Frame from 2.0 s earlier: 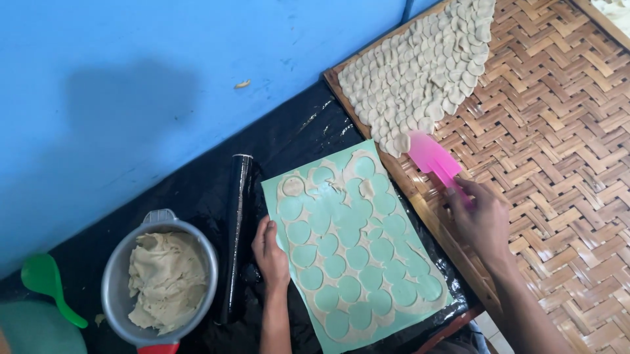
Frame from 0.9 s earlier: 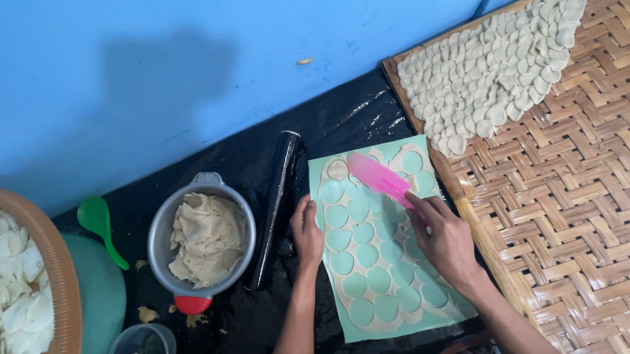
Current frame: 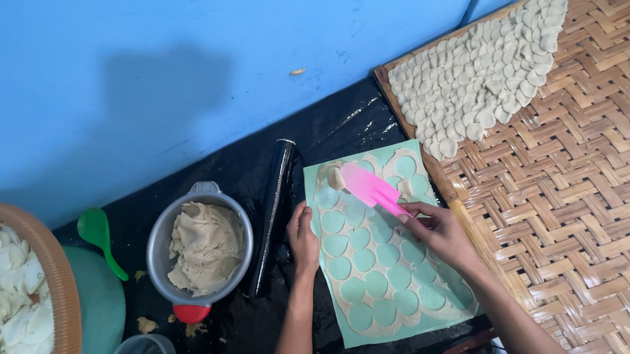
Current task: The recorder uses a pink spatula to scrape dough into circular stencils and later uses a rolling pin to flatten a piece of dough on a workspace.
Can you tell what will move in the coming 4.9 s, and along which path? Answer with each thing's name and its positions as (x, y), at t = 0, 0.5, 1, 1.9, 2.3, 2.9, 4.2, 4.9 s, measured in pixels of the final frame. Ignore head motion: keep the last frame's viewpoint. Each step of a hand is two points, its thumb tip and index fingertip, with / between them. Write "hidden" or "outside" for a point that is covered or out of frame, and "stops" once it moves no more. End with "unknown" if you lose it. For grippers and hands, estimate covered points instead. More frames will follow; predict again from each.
pink spatula: (383, 195) (502, 177) (509, 178) (506, 195) (450, 195) (441, 221) (435, 244) (397, 275)
light green plastic mat: (384, 242) (388, 246) (382, 241) (379, 239) (372, 228) (364, 221) (336, 202) (331, 197)
leftover piece of beige dough: (379, 246) (379, 246) (381, 244) (379, 241) (373, 231) (367, 224) (336, 206) (330, 205)
small round dough disc: (336, 178) (479, 137) (480, 139) hidden hidden hidden hidden hidden
left hand: (307, 209)/(315, 198) (309, 209)/(320, 200) (310, 206)/(317, 198) (306, 202)/(313, 192) (298, 195)/(292, 177) (316, 313)/(338, 318) (321, 305)/(296, 282) (322, 301)/(295, 279)
right hand: (403, 221)/(398, 207) (507, 205)/(515, 198) (514, 206)/(520, 193) (514, 229)/(520, 212) (466, 230)/(467, 209) (457, 253)/(467, 245) (462, 277)/(455, 251) (428, 312)/(420, 286)

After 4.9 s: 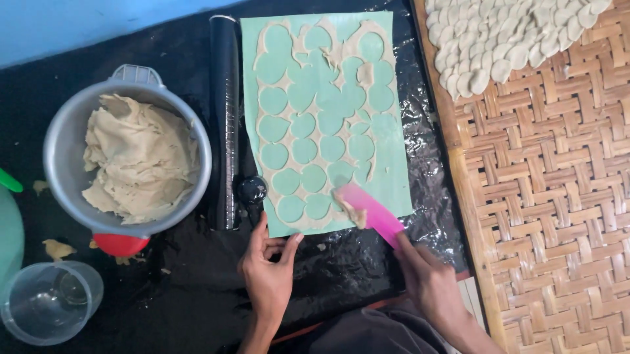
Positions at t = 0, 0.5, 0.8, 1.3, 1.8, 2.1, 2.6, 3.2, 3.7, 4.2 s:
pink spatula: (379, 218) (379, 186) (410, 170) (391, 191) (422, 152) (409, 96) (421, 86) (406, 119) (394, 114) (301, 61)
light green plastic mat: (324, 123) (330, 129) stops
leftover piece of beige dough: (321, 133) (320, 153) (324, 152) (325, 153) (326, 149) (326, 143) (327, 143) (319, 151) (321, 152) (321, 146)
right hand: (404, 257)/(402, 231) (406, 213)/(402, 185) (434, 194)/(430, 181) (422, 211)/(419, 191) (446, 172)/(446, 174) (428, 116)/(431, 125) (439, 117)/(443, 89) (427, 155)/(418, 129) (421, 144)/(417, 117) (333, 67)/(314, 44)

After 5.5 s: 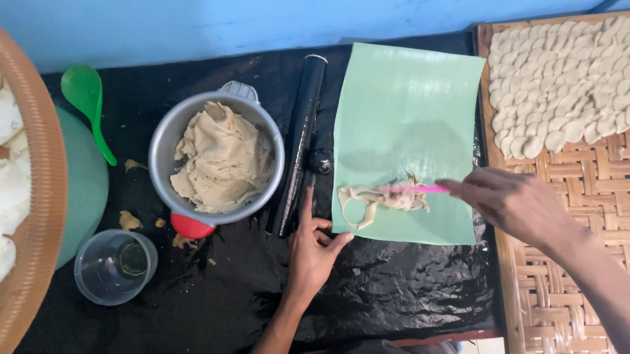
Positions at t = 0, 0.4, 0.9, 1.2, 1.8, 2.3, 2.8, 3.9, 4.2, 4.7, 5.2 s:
pink spatula: (421, 189) (378, 188) (393, 232) (407, 208) (492, 206) (428, 201) (443, 206) (435, 222) (435, 221) (461, 195) (439, 201)
light green plastic mat: (407, 146) (406, 141) (404, 135) (402, 137) (402, 137) (402, 134) (402, 133) (403, 134) (403, 134) (403, 134) (380, 148)
black rolling pin: (297, 145) (297, 145) (297, 145) (297, 145) (297, 145) (297, 145) (297, 145) (297, 145) (293, 141) (340, 161) (307, 176)
leftover piece of beige dough: (396, 197) (392, 203) (409, 187) (420, 181) (466, 183) (416, 188) (416, 185) (409, 192) stops
left hand: (349, 238)/(310, 191) (349, 233)/(323, 206) (348, 232)/(331, 213) (347, 230)/(331, 216) (345, 231)/(330, 217) (343, 228)/(331, 215) (342, 226)/(331, 215) (340, 169)/(309, 142) (312, 195)/(287, 165) (339, 227)/(304, 202) (315, 227)/(288, 210)
right hand: (469, 198)/(435, 177) (419, 183)/(384, 175) (446, 264)/(413, 226) (437, 244)/(429, 211) (499, 239)/(509, 220) (453, 232)/(449, 206) (463, 233)/(462, 212) (455, 253)/(456, 230) (456, 254)/(457, 232) (447, 221)/(480, 203) (431, 232)/(451, 209)

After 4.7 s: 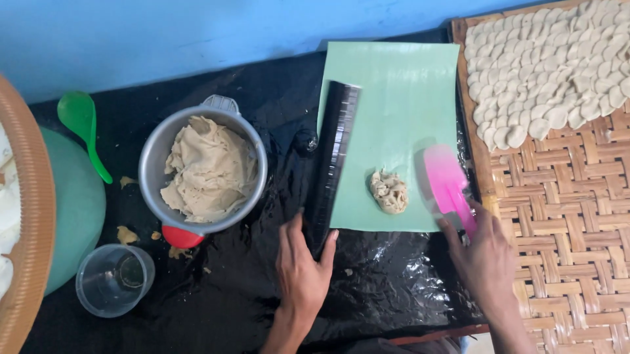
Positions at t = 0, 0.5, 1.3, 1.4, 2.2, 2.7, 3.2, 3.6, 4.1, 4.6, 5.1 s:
pink spatula: (455, 195) (434, 202) (389, 210) (390, 206) (490, 144) stops
light green plastic mat: (392, 137) (369, 152) (368, 140) stops
black rolling pin: (330, 167) (300, 182) (316, 189) (314, 190) (361, 221) (363, 205) (360, 206) (363, 223) (363, 205) (361, 231) (355, 204)
leftover piece of beige dough: (389, 192) (389, 192) (368, 209) (368, 209) (373, 197) (372, 202) (372, 184) (369, 192) (369, 185) (368, 196) (382, 228)
left hand: (331, 233)/(295, 209) (309, 233)/(283, 217) (314, 240)/(288, 218) (313, 240)/(287, 218) (328, 238)/(331, 207) (350, 192)/(326, 156) (349, 222)/(342, 186) (349, 241)/(348, 209) (356, 198)/(334, 161) (335, 248)/(333, 220) (317, 234)/(313, 203)
right hand: (443, 221)/(475, 202) (427, 233)/(447, 209) (421, 243)/(406, 199) (415, 232)/(407, 196) (431, 214)/(435, 182) (406, 171)/(410, 136) (401, 214)/(415, 177) (402, 240)/(411, 201) (408, 190)/(418, 156) (427, 251)/(425, 218) (432, 270)/(410, 241)

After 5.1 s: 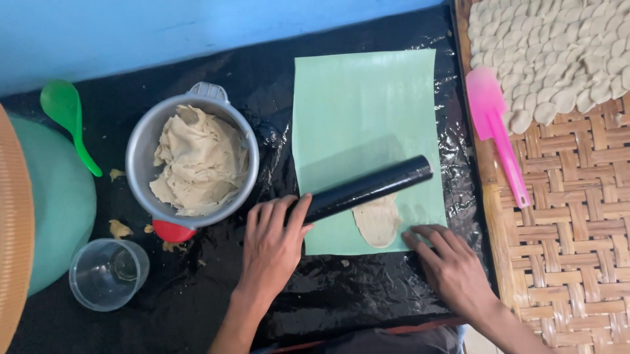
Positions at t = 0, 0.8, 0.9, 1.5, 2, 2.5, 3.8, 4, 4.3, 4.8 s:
black rolling pin: (349, 194) (360, 184) (363, 176) (353, 204) (359, 206) (360, 222) (361, 183) (362, 191) (362, 194) (364, 164)
leftover piece of beige dough: (377, 218) (370, 216) (371, 212) (366, 199) (365, 203) (364, 191) (368, 190) stops
left hand: (310, 225)/(306, 193) (349, 190)/(329, 150) (348, 168)/(329, 128) (334, 217)/(336, 190) (351, 188)/(321, 151) (349, 239)/(329, 203) (355, 187)/(330, 146) (354, 206)/(334, 163) (352, 212)/(336, 171) (349, 136)/(325, 104)
right hand: (428, 258)/(407, 230) (387, 173)/(401, 138) (389, 147)/(400, 118) (408, 194)/(414, 175) (392, 172)/(404, 134) (394, 232)/(421, 189) (399, 169)/(411, 128) (399, 186)/(414, 145) (398, 189)/(416, 149) (394, 116)/(409, 80)

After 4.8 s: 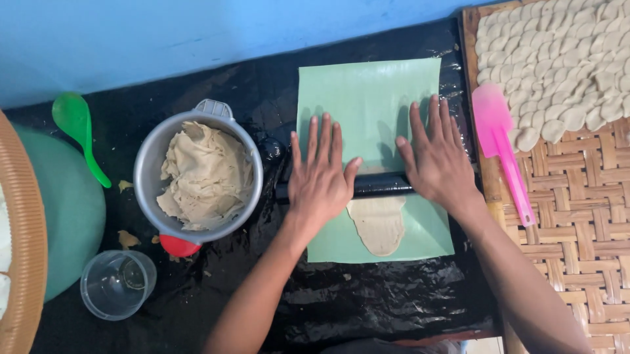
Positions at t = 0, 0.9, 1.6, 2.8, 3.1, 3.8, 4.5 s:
black rolling pin: (371, 185) (368, 201) (367, 201) (367, 175) stops
left hand: (356, 158)/(334, 125) (360, 191)/(340, 152) (361, 201)/(339, 162) (358, 149)/(336, 118) (358, 144)/(333, 112) stops
right hand: (402, 140)/(418, 104) (401, 182)/(416, 148) (402, 185)/(412, 155) (401, 131)/(416, 102) (402, 126)/(414, 101) (403, 129)/(414, 109) (403, 128)/(414, 108)

